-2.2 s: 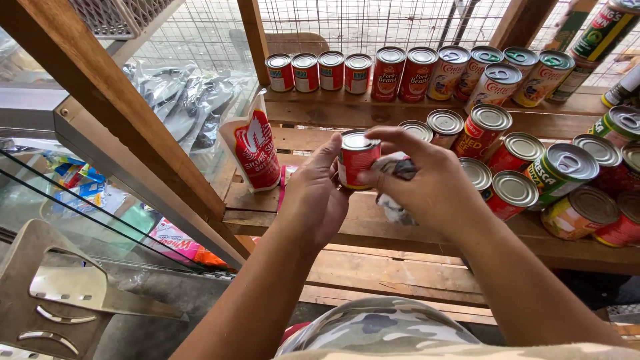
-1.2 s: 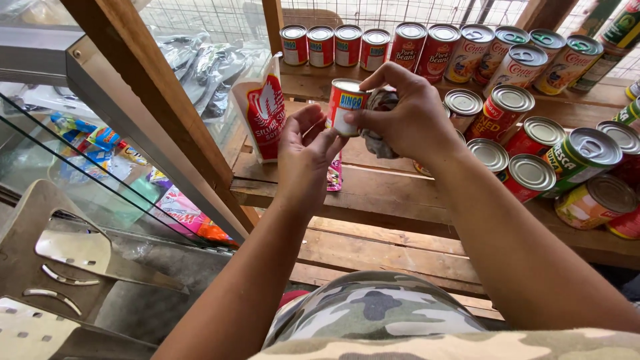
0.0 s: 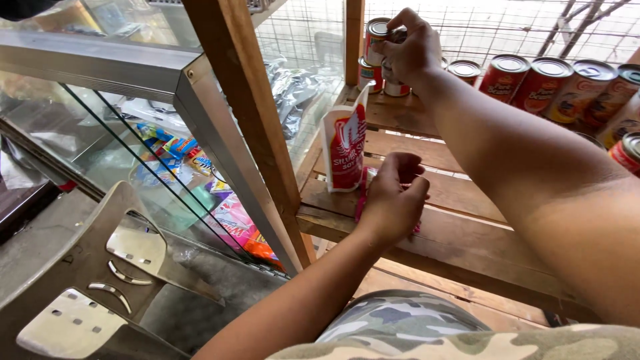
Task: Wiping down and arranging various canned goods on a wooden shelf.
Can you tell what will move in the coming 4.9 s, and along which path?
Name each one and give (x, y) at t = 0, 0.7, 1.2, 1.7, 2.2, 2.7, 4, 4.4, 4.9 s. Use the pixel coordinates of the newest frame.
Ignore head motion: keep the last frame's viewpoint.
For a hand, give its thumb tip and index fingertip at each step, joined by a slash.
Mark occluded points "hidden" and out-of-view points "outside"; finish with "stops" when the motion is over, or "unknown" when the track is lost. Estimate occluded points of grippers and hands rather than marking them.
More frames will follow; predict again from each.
small red Bingo can: hidden hidden hidden (525, 211) (525, 211) (488, 216) (476, 231) (495, 237) (483, 237)
crumpled gray patterned rag: (393, 55) (386, 55) (392, 63) (434, 73) (585, 182) (521, 183) (515, 189) (597, 165) (556, 181)
left hand: (423, 176)/(415, 159) (424, 177)/(417, 160) (424, 175)/(417, 158) (441, 202)/(433, 186) (559, 253)/(512, 203) (522, 240)/(500, 197) (486, 204)/(516, 215) (482, 199)/(520, 230) (500, 202)/(529, 210)
right hand: (373, 47)/(389, 30) (370, 44)/(385, 28) (378, 54)/(396, 20) (418, 68)/(421, 60) (560, 173)/(559, 156) (499, 170)/(509, 160) (515, 172)/(509, 163) (563, 148)/(574, 162) (547, 156)/(537, 164)

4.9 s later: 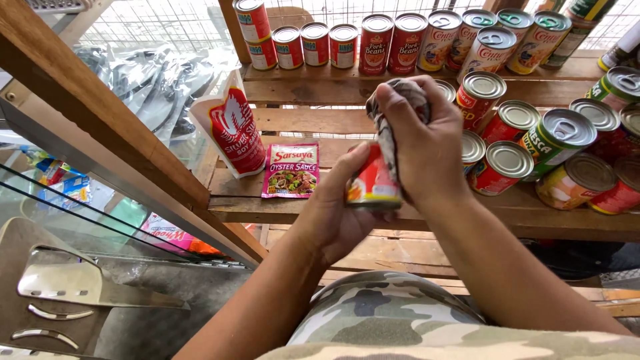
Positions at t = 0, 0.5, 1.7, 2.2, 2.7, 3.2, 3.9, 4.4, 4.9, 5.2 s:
small red Bingo can: (374, 180) (371, 202) (343, 165) (347, 136) (333, 111) (295, 29) (275, 13) stops
crumpled gray patterned rag: (395, 115) (362, 138) (391, 174) (393, 159) (364, 143) (310, 62) (286, 30) (283, 32) (286, 37) (265, 68)
left hand: (360, 146)/(388, 147) (336, 151)/(373, 161) (353, 169)/(326, 129) (319, 129)/(363, 129) (338, 130)/(315, 113) (329, 144)/(306, 114) (317, 143)/(311, 126) stops
right hand: (381, 94)/(380, 103) (337, 135)/(351, 124) (369, 178)/(346, 111) (368, 140)/(358, 106) (331, 129)/(346, 101) (286, 35)/(294, 12) (271, 18)/outside (269, 18)/outside (265, 21)/outside (244, 44)/(249, 35)

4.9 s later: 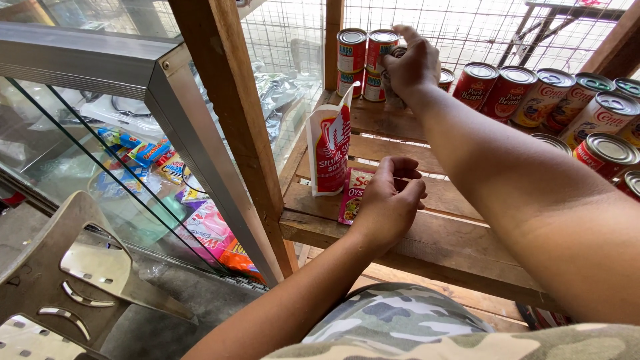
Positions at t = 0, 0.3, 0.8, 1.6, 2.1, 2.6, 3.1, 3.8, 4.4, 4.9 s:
small red Bingo can: (517, 161) (517, 161) (517, 161) (517, 161) (517, 161) (505, 175) (490, 191) (435, 156) (393, 127) (379, 107)
crumpled gray patterned rag: (395, 75) (367, 100) (363, 101) (369, 112) (393, 125) (526, 158) (494, 151) (508, 140) (447, 174) (452, 162)
left hand: (421, 180)/(415, 165) (422, 180)/(417, 165) (422, 181)/(416, 165) (421, 178)/(415, 166) (415, 181)/(408, 166) (527, 200)/(493, 156) (501, 185)/(489, 161) (416, 144)/(431, 168) (412, 133)/(383, 116) (394, 130)/(359, 103)
right hand: (380, 58)/(392, 33) (355, 74)/(360, 67) (342, 90)/(347, 65) (345, 98)/(351, 71) (367, 112)/(372, 104) (508, 119)/(515, 117) (480, 126)/(499, 111) (492, 119)/(510, 101) (424, 154)/(425, 116) (385, 119)/(386, 94)

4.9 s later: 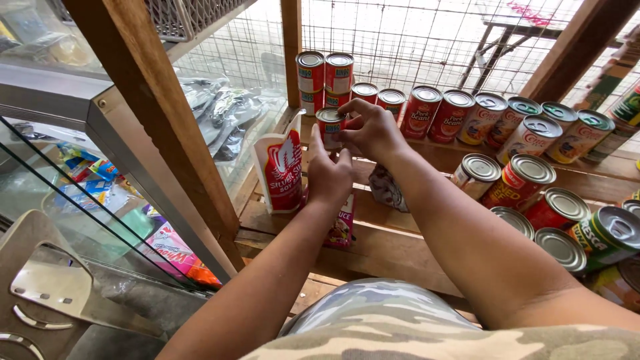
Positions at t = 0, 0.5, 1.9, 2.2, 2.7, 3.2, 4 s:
small red Bingo can: (330, 128) (327, 124) (327, 124) (332, 121) (344, 96) (365, 76) (368, 83)
left hand: (344, 150)/(312, 124) (346, 152)/(316, 128) (350, 153)/(317, 129) (343, 156)/(313, 126) (343, 153)/(313, 126) (348, 153)/(320, 127) (351, 157)/(328, 133)
right hand: (336, 139)/(337, 116) (365, 89)/(363, 79) (385, 101)/(385, 106) (332, 134)/(323, 112) (351, 98)/(349, 83) (364, 77)/(368, 64) (384, 70)/(389, 64)

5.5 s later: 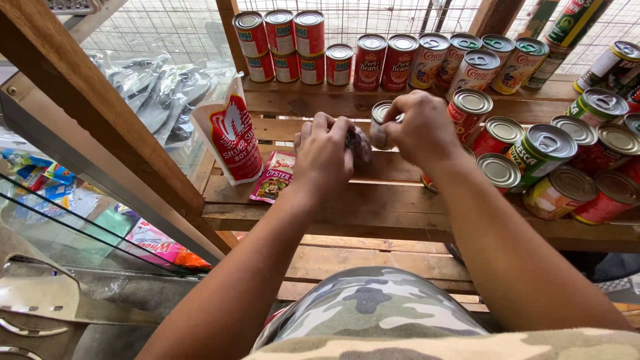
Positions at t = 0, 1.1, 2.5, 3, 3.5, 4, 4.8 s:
small red Bingo can: (430, 181) (391, 162) (375, 188) (368, 173) (370, 127) (327, 113) (325, 30)
crumpled gray patterned rag: (357, 148) (382, 127) (398, 137) (332, 133) (341, 173) stops
left hand: (346, 156)/(348, 130) (370, 126)/(381, 120) (378, 118)/(392, 135) (312, 97)/(323, 142) (346, 110)/(355, 129) (291, 104)/(333, 124) (346, 124)/(325, 110)
right hand: (382, 128)/(388, 118) (393, 119)/(377, 143) (380, 139)/(354, 152) (363, 130)/(347, 147) (387, 91)/(380, 124) (353, 108)/(349, 100) (328, 22)/(331, 22)

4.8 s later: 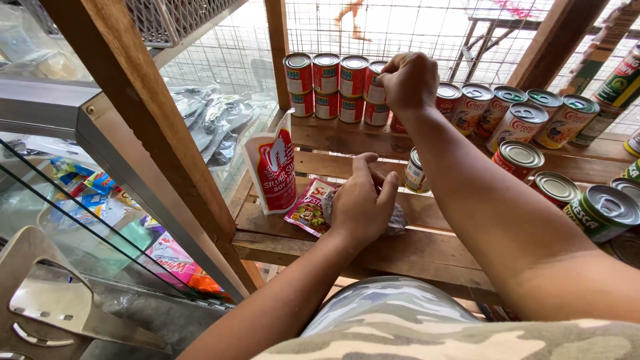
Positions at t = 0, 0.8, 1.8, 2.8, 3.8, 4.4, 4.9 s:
left hand: (393, 174)/(371, 157) (396, 180)/(378, 163) (390, 210)/(394, 192) (390, 210)/(389, 181) (395, 208)/(393, 187) stops
right hand: (379, 74)/(382, 74) (382, 71)/(385, 72) (303, 109)/(293, 86) (313, 72)/(310, 60) (304, 65)/(298, 55) (323, 65)/(323, 51) (326, 54)/(326, 54)

